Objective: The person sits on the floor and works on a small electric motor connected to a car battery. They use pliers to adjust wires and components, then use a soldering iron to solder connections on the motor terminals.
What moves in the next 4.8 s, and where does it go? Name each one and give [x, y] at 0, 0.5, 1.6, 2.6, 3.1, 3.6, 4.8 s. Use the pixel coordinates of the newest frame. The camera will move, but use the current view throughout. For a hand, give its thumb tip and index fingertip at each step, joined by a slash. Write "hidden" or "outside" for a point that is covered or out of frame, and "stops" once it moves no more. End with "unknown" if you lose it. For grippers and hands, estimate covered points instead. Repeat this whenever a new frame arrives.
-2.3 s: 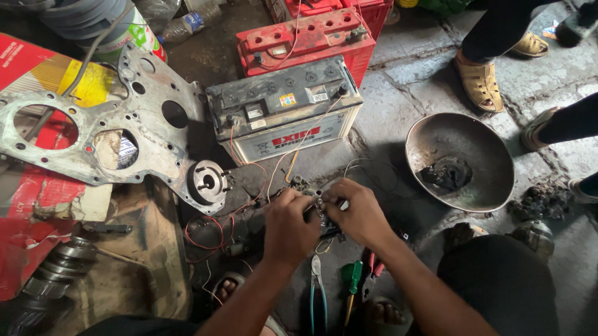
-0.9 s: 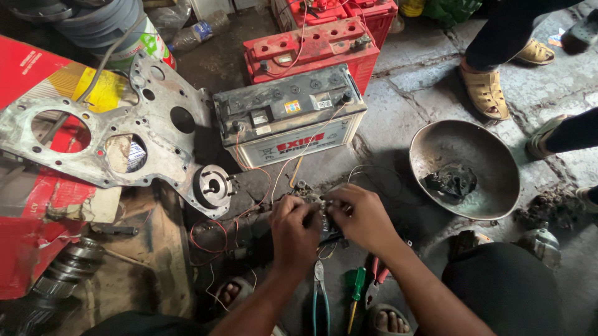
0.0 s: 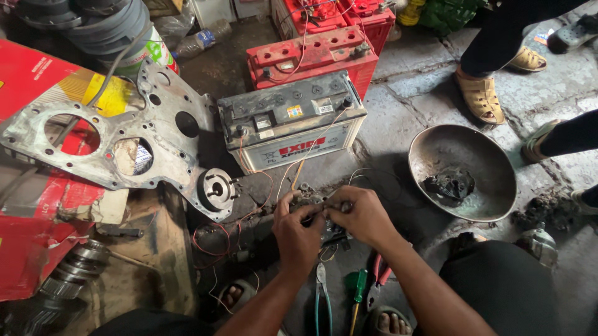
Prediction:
left hand: [324, 214]/[318, 206] [318, 216]/[314, 207] [323, 213]/[317, 201] [328, 208]/[322, 205] [327, 207]/[323, 204] [328, 210]/[323, 200] [343, 236]/[302, 189]
right hand: [330, 214]/[331, 203] [323, 207]/[332, 203] [335, 213]/[338, 206] [337, 213]/[346, 206] [343, 205]/[345, 202] [325, 207]/[340, 208] [333, 215]/[350, 216]

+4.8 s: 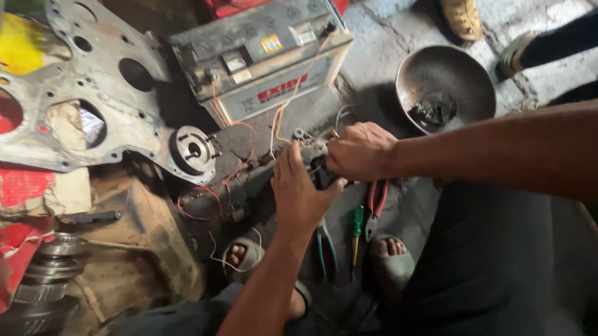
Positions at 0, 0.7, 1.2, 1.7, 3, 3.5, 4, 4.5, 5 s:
white battery lead wire: [278, 110] [255, 121] [258, 85] [264, 111] [271, 130] stops
left hand: [343, 182]/[294, 140] [295, 177]/[284, 150] [280, 121]/[280, 111] [290, 155]/[292, 145] [231, 155]/[211, 127] [226, 159]/[203, 129] [227, 164]/[206, 137] [225, 167]/[195, 145] [256, 169]/[233, 161]
right hand: [330, 163]/[347, 161] [379, 148]/[382, 158] [359, 175]/[360, 175] [354, 189]/[349, 180] [373, 189]/[370, 188] [361, 182]/[355, 180] [355, 195]/[361, 196] [349, 241]/[338, 232] [276, 222]/[272, 213]

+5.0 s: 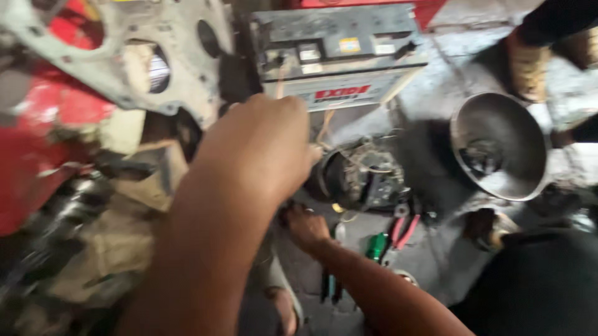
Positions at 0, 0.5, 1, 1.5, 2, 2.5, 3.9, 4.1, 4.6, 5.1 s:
left hand: [312, 157]/[289, 143] [337, 165]/[313, 149] [405, 194]/[401, 190] [416, 191]/[406, 186] [384, 176]/[381, 178] [352, 164]/[353, 154] [352, 187]/[333, 170] [348, 186]/[326, 170] [336, 178]/[316, 165] [261, 196]/[259, 186]
right hand: [289, 223]/[287, 212] [373, 240]/[366, 229] [424, 189]/[427, 185] [433, 174]/[421, 169] [409, 196]/[407, 200] [397, 199]/[395, 195] [379, 193]/[380, 191] [374, 192]/[381, 186] [369, 185]/[381, 194] [418, 189]/[424, 176]

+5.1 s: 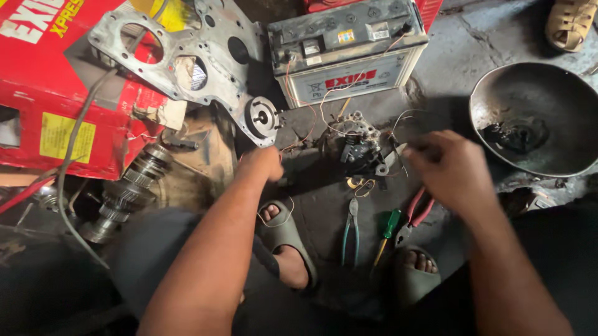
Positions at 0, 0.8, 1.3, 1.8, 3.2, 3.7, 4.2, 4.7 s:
test lamp with amber bulb and leads: [444, 186] [444, 186] [444, 186] [441, 192] [536, 107] [475, 130] [460, 121] [468, 119]
short loose pale wire: [277, 220] [277, 220] [276, 206] [259, 202] [316, 177] [381, 182] [386, 177] [346, 191]
left hand: [285, 173]/[286, 166] [272, 206]/[259, 207] [257, 193]/[248, 199] [262, 165]/[265, 169] [326, 182]/[321, 180] [365, 187]/[363, 180] [384, 176]/[383, 175] [379, 169]/[379, 170]
right hand: [407, 154]/[417, 143] [439, 140]/[444, 128] [479, 123]/[482, 119] [391, 158]/[405, 157] [461, 131]/[465, 129] [412, 132]/[419, 130] [395, 131]/[405, 130] [397, 132]/[407, 131]

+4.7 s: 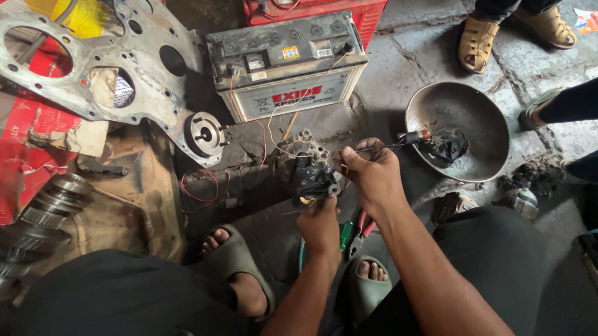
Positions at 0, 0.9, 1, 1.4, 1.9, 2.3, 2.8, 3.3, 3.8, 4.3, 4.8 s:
test lamp with amber bulb and leads: [410, 137] [425, 137] [426, 132] [418, 127] [415, 129] [419, 133] [393, 135] [438, 129] [413, 148] [398, 161] [412, 163]
short loose pale wire: [301, 210] [293, 215] [290, 215] [285, 216] [284, 215] [282, 216] [282, 216] [295, 191] [316, 179] [316, 182] [314, 197]
left hand: [333, 186]/[332, 187] [332, 182]/[336, 181] [330, 184]/[334, 182] [324, 194]/[327, 192] [321, 195]/[323, 204] [320, 196]/[324, 197] [321, 198]/[325, 196] [305, 192]/[308, 189] [316, 190]/[318, 178] [316, 191]/[317, 180] [310, 203]/[310, 196]
right hand: [347, 149]/[357, 148] [355, 149]/[368, 148] [354, 150]/[366, 147] [349, 160]/[356, 158] [350, 160]/[358, 154] [350, 150]/[355, 149] [330, 155]/[335, 151] [360, 142]/[364, 142] [335, 171]/[343, 168] [329, 178]/[333, 178] [334, 199]/[328, 193]

